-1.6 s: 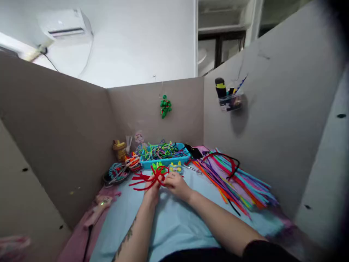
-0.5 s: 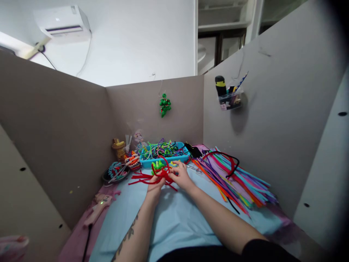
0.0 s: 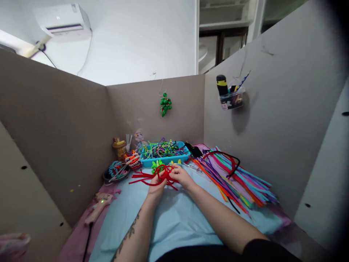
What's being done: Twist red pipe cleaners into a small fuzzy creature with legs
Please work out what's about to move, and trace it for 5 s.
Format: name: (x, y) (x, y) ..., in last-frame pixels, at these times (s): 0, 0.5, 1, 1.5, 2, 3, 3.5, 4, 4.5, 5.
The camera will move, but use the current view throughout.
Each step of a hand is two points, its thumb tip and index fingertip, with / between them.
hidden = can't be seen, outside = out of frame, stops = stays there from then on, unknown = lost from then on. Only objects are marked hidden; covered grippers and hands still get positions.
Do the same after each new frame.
left hand: (169, 178)/(167, 171) (164, 175)/(160, 169) (163, 174)/(158, 169) (165, 176)/(162, 171) (162, 175)/(160, 172) (161, 174)/(154, 170) (167, 178)/(163, 170) (167, 177)/(164, 171) (163, 177)/(163, 170) (163, 177)/(163, 170)
right hand: (168, 174)/(171, 177) (170, 170)/(173, 175) (167, 174)/(168, 175) (169, 173)/(169, 174) (171, 168)/(170, 171) (171, 168)/(172, 169) (167, 174)/(169, 178) (172, 171)/(171, 169) (172, 174)/(172, 176) (171, 172)/(174, 171)

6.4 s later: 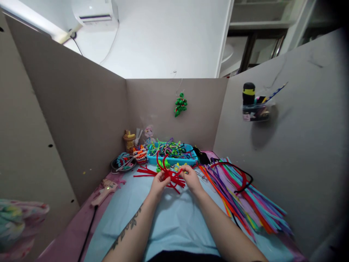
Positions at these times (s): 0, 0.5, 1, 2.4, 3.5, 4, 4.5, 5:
right hand: (179, 171)/(180, 173) (175, 171)/(175, 175) (170, 181)/(171, 180) (175, 173)/(174, 174) (174, 175)/(174, 176) (176, 173)/(175, 175) (174, 174)/(177, 177) (174, 176)/(174, 179)

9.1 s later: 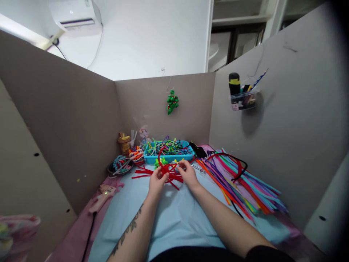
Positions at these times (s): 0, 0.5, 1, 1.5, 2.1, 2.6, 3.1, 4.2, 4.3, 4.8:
right hand: (178, 167)/(178, 165) (181, 169)/(177, 169) (182, 167)/(179, 168) (177, 168)/(178, 168) (172, 176)/(168, 172) (170, 178)/(170, 172) (171, 175)/(169, 177) (173, 171)/(172, 172) stops

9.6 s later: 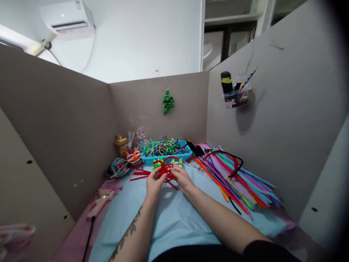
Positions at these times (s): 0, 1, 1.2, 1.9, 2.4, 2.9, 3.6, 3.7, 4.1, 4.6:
right hand: (171, 168)/(171, 172) (179, 170)/(173, 169) (177, 169)/(174, 168) (171, 172)/(171, 169) (168, 177)/(167, 167) (167, 181)/(164, 183) (170, 171)/(170, 171) (170, 170)/(170, 172) (171, 173)/(172, 175) (169, 174)/(170, 171)

